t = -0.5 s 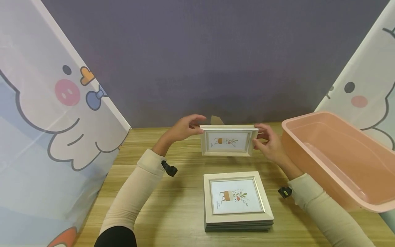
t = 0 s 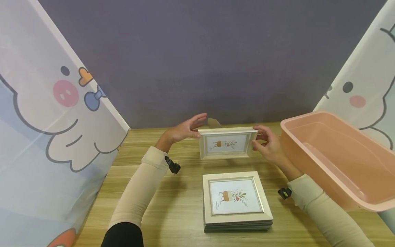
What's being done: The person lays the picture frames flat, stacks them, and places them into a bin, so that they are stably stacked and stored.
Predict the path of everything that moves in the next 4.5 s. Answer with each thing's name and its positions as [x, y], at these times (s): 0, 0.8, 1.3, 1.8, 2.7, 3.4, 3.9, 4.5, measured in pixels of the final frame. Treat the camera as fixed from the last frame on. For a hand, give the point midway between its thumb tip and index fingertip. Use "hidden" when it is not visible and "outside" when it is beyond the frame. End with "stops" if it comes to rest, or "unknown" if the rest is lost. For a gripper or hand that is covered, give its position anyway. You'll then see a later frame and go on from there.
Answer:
cream picture frame with deer print: [227, 143] [227, 144] [227, 144] [228, 142] [228, 147] [232, 179] [235, 192] [236, 192]
left hand: [203, 123] [203, 124] [204, 124] [203, 129] [202, 133] [203, 161] [206, 174] [206, 176]
right hand: [255, 136] [256, 136] [256, 135] [257, 135] [258, 136] [257, 160] [259, 174] [257, 173]

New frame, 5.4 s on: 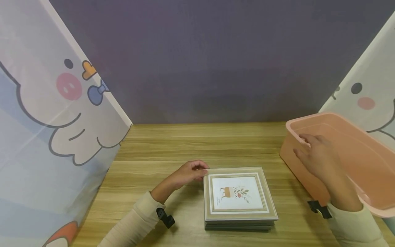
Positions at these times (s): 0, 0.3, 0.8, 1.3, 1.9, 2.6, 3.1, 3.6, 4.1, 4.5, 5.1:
pink plastic bin: [346, 163] [346, 163] [347, 164] [344, 162] [326, 152] [295, 142] [270, 135] [251, 132] [239, 131] [235, 131] [233, 131]
right hand: [302, 144] [314, 147] [318, 151] [314, 150] [297, 146] [274, 144] [257, 142] [241, 142] [230, 142] [225, 143] [222, 142]

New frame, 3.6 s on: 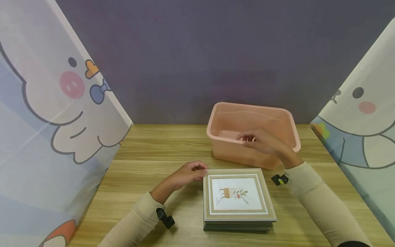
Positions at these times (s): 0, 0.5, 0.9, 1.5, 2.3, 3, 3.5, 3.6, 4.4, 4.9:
pink plastic bin: [252, 134] [241, 132] [238, 133] [237, 133] [231, 132] [230, 126] stops
left hand: [207, 175] [207, 175] [208, 175] [208, 175] [208, 174] [209, 178] [208, 179] [209, 178] [205, 184] [205, 185]
right hand: [241, 143] [231, 143] [226, 143] [223, 143] [223, 140] [250, 166] [256, 176] [257, 176] [269, 185] [273, 189]

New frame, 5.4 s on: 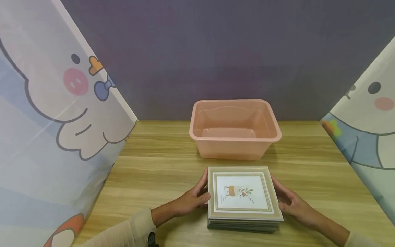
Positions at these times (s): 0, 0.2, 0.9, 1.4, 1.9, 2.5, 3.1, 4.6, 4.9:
cream picture frame with deer print: [242, 192] [242, 191] [239, 186] [238, 186] [237, 169] [236, 147] [237, 119] [233, 102] [232, 106]
stack of picture frames: [243, 224] [243, 224] [241, 220] [241, 220] [241, 206] [239, 186] [242, 159] [236, 128] [235, 129]
left hand: [209, 183] [209, 182] [206, 176] [204, 174] [201, 158] [195, 132] [194, 102] [206, 90] [206, 97]
right hand: [277, 191] [276, 191] [273, 187] [273, 187] [277, 169] [280, 146] [284, 112] [260, 96] [256, 102]

